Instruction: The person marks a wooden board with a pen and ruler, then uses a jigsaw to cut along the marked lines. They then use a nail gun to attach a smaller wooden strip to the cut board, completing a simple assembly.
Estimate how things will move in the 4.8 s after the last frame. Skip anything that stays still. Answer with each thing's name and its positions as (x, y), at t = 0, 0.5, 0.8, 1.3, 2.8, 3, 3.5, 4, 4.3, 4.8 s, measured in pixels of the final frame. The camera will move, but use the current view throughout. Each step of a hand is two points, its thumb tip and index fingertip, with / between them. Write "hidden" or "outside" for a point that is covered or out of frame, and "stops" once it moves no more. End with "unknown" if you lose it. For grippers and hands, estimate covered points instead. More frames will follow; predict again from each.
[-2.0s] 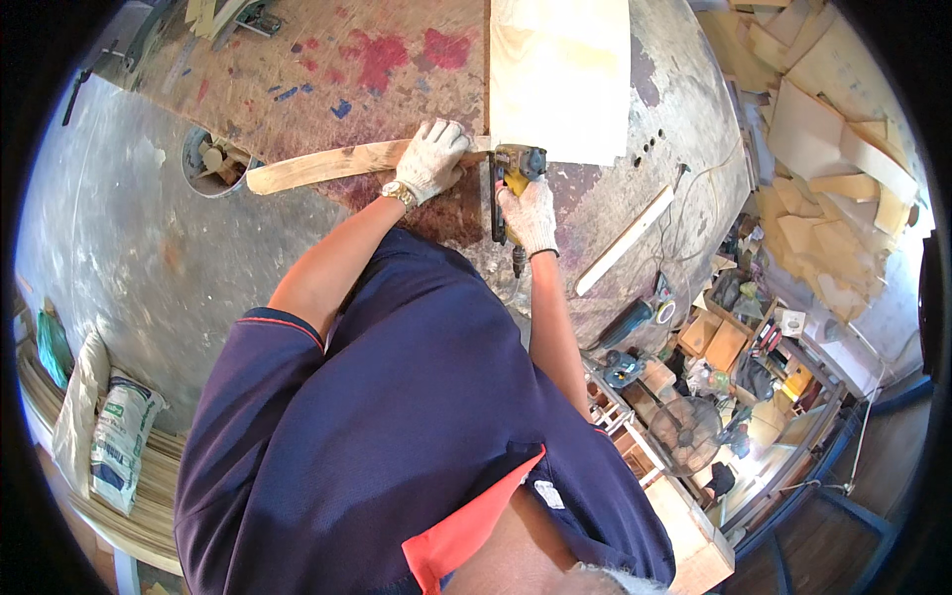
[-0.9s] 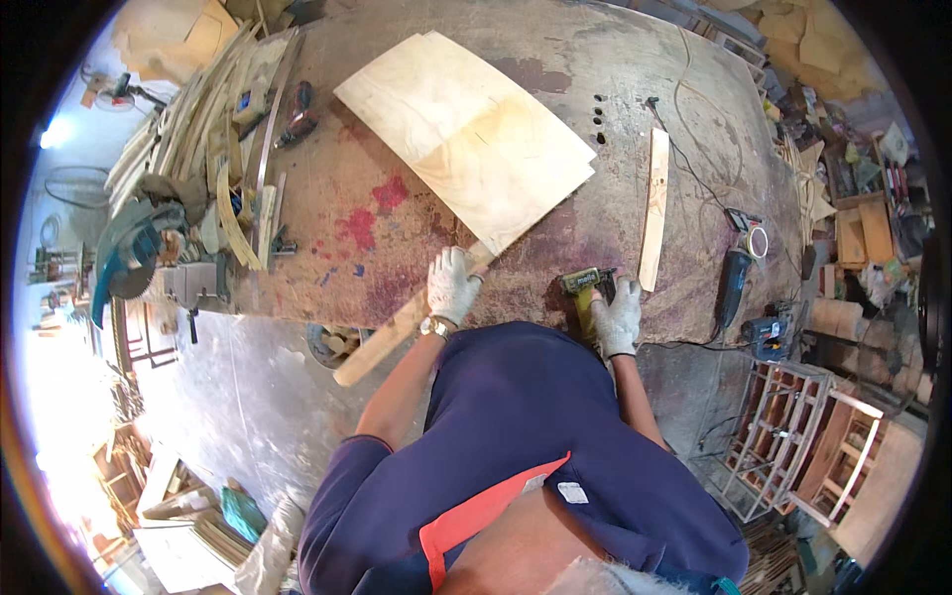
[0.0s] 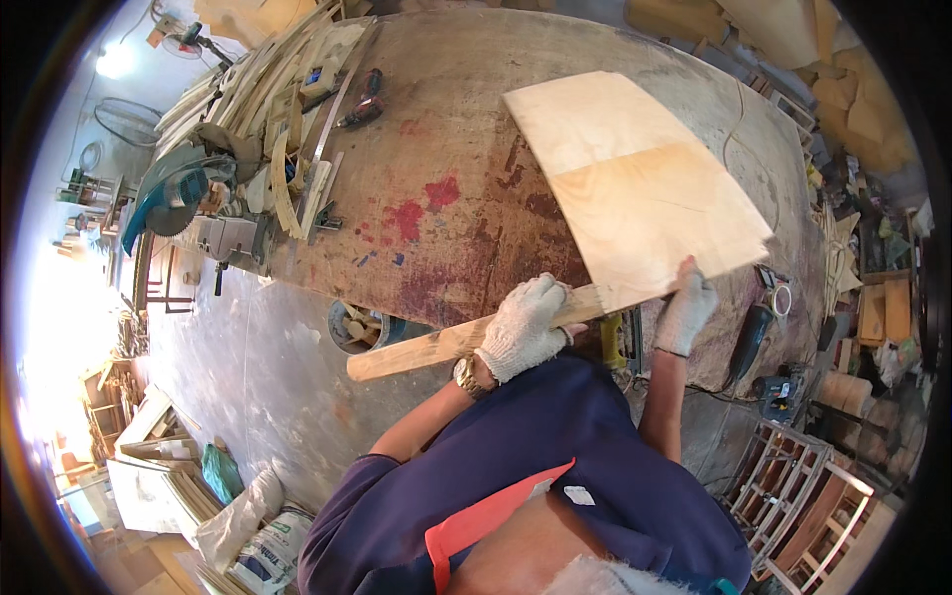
plywood board with attached strip: (632, 181) (642, 131) (463, 91) (434, 125) (530, 174) (548, 194) (532, 206) (525, 219) stops
yellow and black nail gun: (620, 339) (620, 339) (620, 339) (620, 339) (689, 421) (668, 413) (614, 351) (604, 336) stops
left hand: (578, 329)/(570, 290) (532, 290)/(527, 256) (436, 235)/(431, 225) (316, 220)/(336, 227) (558, 279)/(578, 304) (596, 320)/(591, 329) (608, 270)/(613, 242) stops
right hand: (692, 254)/(679, 266) (613, 215)/(646, 179) (531, 252)/(550, 192) (546, 308)/(559, 278) (667, 415)/(677, 420) (644, 414)/(655, 415) (586, 373)/(599, 374) (574, 367)/(597, 367) stops

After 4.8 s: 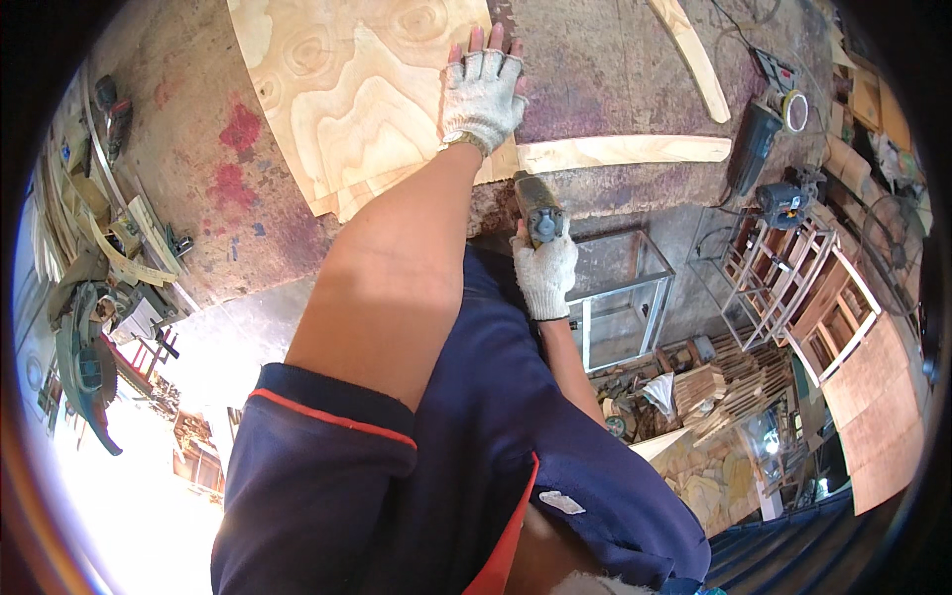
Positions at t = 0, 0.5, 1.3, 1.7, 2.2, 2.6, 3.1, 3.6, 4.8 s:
plywood board with attached strip: (363, 74) (363, 78) hidden hidden (365, 77) (356, 44) (361, 17) (311, 25) (310, 41)
yellow and black nail gun: (538, 210) (543, 205) (538, 190) (537, 191) (547, 205) (607, 259) (711, 269) (726, 221) (714, 212)
right hand: (518, 227)/(544, 216) (518, 231)/(548, 207) (518, 209)/(549, 184) (519, 217)/(549, 182) (526, 223)/(554, 202) (571, 240)/(596, 218) (631, 193)/(653, 177) (657, 154)/(673, 115) (594, 174)/(607, 158)

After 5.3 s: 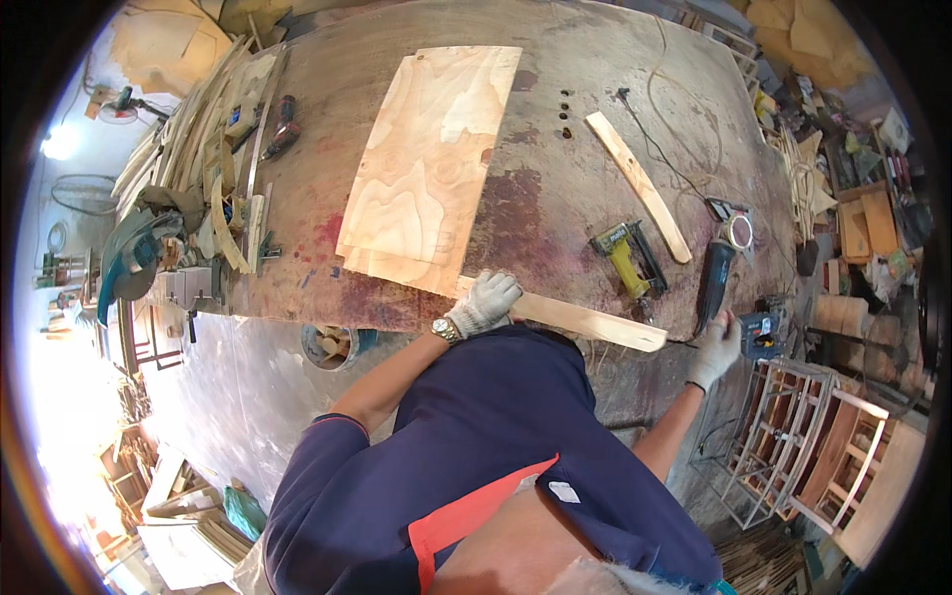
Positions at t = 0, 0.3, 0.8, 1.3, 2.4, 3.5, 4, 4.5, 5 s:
plywood board with attached strip: (428, 161) (423, 149) (384, 200) (422, 171) (388, 221) (367, 196) (365, 200) (368, 180) (374, 185)
loose wooden strip: (641, 184) (641, 184) (641, 184) (641, 184) (641, 184) (635, 179) (633, 175) (560, 200) (539, 204)
left hand: (520, 317)/(516, 294) (558, 293)/(544, 241) (649, 283)/(615, 230) (396, 198)/(377, 185) (351, 333)/(354, 321) (377, 319)/(391, 323) (385, 321)/(395, 321) (408, 269)/(421, 266) (459, 245)/(446, 226)
right hand: (720, 314)/(723, 309) (697, 291)/(690, 284) (534, 280)/(533, 250) (585, 247)/(583, 199) (563, 162)/(571, 149) (633, 199)/(655, 198) (640, 202)/(654, 193) (598, 208)/(592, 189) (581, 211)/(574, 191)

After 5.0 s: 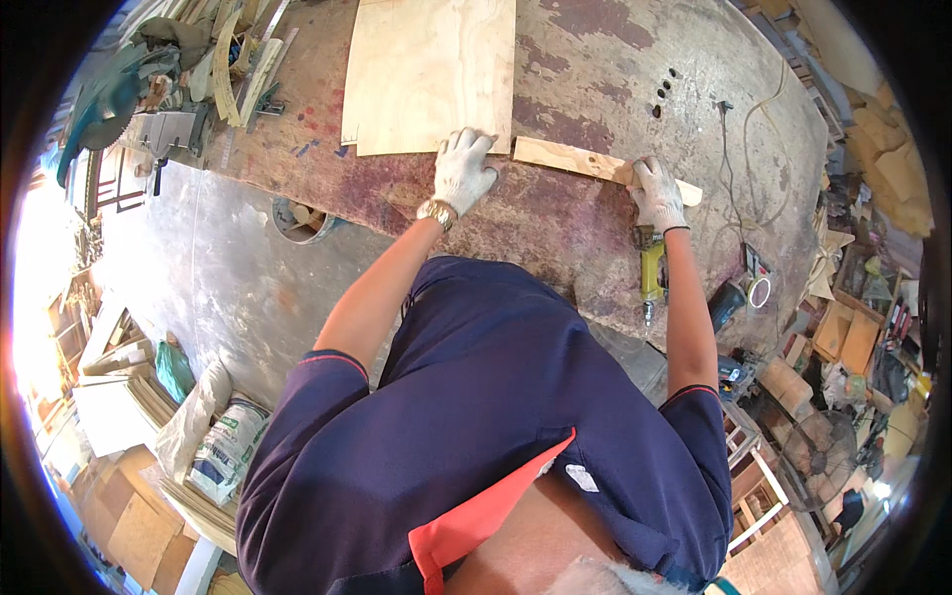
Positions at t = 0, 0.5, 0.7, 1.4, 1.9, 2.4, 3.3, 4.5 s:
plywood board with attached strip: (431, 67) (424, 70) (418, 72) (412, 47) stops
loose wooden strip: (605, 168) (602, 184) (593, 165) (587, 153) (566, 184) (514, 226) hidden hidden
left hand: (497, 166)/(492, 141) (482, 165)/(490, 123) (470, 158)/(474, 115) (468, 143)/(467, 109) (385, 325)/(376, 331) (387, 354)/(395, 353) (301, 345)/(310, 341) (164, 298)/(174, 296)
right hand: (632, 188)/(635, 167) (631, 206)/(634, 187) (622, 195)/(627, 181) (618, 179)/(622, 155) (608, 180)/(613, 152) (398, 283)/(384, 268) (314, 241)/(322, 233) (206, 229)/(216, 225)

